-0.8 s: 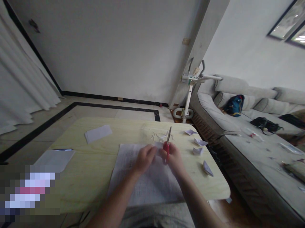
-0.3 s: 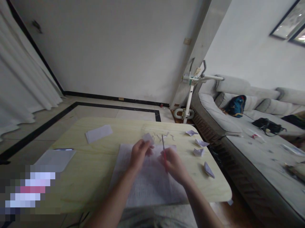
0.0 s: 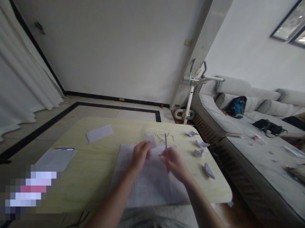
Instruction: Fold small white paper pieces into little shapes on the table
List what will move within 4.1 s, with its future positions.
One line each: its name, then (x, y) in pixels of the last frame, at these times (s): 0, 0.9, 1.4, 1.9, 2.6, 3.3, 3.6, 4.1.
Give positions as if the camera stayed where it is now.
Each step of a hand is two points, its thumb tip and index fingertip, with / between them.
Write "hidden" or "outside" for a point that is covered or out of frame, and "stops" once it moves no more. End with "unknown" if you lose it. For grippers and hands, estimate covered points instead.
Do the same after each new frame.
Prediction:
red-handled scissors: (167, 153) (173, 158) (184, 163) stops
small white paper piece: (151, 141) (153, 143) (160, 148) stops
left hand: (151, 142)/(149, 151) (154, 144)/(150, 152) (159, 148)/(157, 153) (158, 151)/(160, 153) (160, 149)/(161, 146) (159, 150)/(161, 152) stops
right hand: (161, 157)/(164, 156) (174, 158)/(177, 163) (167, 151)/(166, 149) (164, 152)/(163, 148) (161, 149)/(160, 149) (161, 149)/(160, 150) (162, 150)/(160, 151) (162, 150)/(162, 152)

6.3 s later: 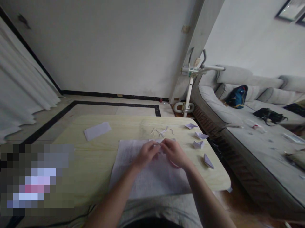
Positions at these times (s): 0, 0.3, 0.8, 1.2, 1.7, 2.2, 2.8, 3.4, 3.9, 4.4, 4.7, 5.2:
red-handled scissors: (174, 161) (174, 161) (168, 154) (172, 147) (165, 152) (159, 154) (160, 154) (162, 154) stops
small white paper piece: (159, 144) (155, 141) (149, 136) (149, 135) (151, 138) (151, 139) (151, 140) (153, 140) stops
left hand: (160, 146)/(160, 150) (155, 140)/(156, 145) (152, 137)/(152, 139) (151, 137)/(152, 140) (154, 139)/(155, 143) (154, 140)/(154, 144) (154, 141)/(155, 145) (156, 141)/(156, 146) (156, 141)/(156, 147) stops
right hand: (161, 143)/(162, 150) (172, 151)/(175, 150) (172, 154)/(173, 154) (176, 152)/(175, 148) (164, 155)/(166, 152) (160, 156)/(162, 156) (160, 155)/(161, 156) (161, 155)/(162, 158) (163, 157)/(164, 160) (164, 157)/(164, 160) stops

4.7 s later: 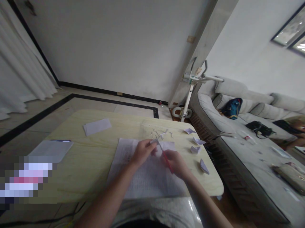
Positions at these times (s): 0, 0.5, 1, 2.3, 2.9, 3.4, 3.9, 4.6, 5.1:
red-handled scissors: (164, 156) (164, 156) (164, 155) (178, 148) (178, 149) (176, 151) (181, 152) stops
right hand: (163, 159)/(164, 163) (162, 159)/(165, 164) (162, 159)/(165, 164) (177, 148)/(180, 153) (176, 149)/(181, 152) (177, 150)/(182, 152) (157, 147)/(155, 142) (159, 146)/(157, 145) (164, 143)/(164, 149)

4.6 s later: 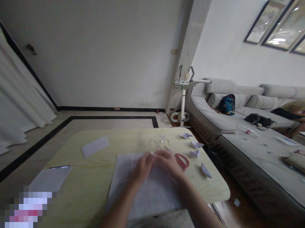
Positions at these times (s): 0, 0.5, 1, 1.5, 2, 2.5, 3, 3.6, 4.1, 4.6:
left hand: (154, 154)/(154, 161) (154, 156)/(155, 157) (155, 156)/(157, 157) (153, 156)/(154, 150) (155, 157)/(154, 150) (153, 155)/(153, 151) (154, 154)/(154, 152) (153, 155)/(153, 155) (153, 155)/(155, 157) (154, 156)/(156, 158)
right hand: (156, 156)/(155, 156) (161, 152)/(161, 159) (158, 153)/(158, 158) (158, 153)/(159, 160) (157, 153)/(157, 159) (158, 155)/(157, 158) (160, 153)/(160, 156) stops

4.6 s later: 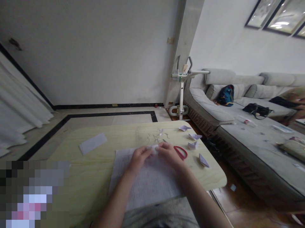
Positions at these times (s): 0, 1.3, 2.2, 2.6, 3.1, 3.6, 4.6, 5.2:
left hand: (152, 150)/(154, 152) (151, 150)/(151, 157) (150, 150)/(151, 157) (150, 149)/(151, 153) (148, 149)/(151, 150) (148, 149)/(151, 150) (152, 148)/(152, 145) (153, 150)/(154, 143)
right hand: (156, 148)/(157, 150) (155, 149)/(153, 146) (155, 150)/(154, 148) (155, 151)/(154, 152) (156, 153)/(151, 151) (156, 153)/(152, 150) (155, 154)/(150, 149) (155, 149)/(153, 148)

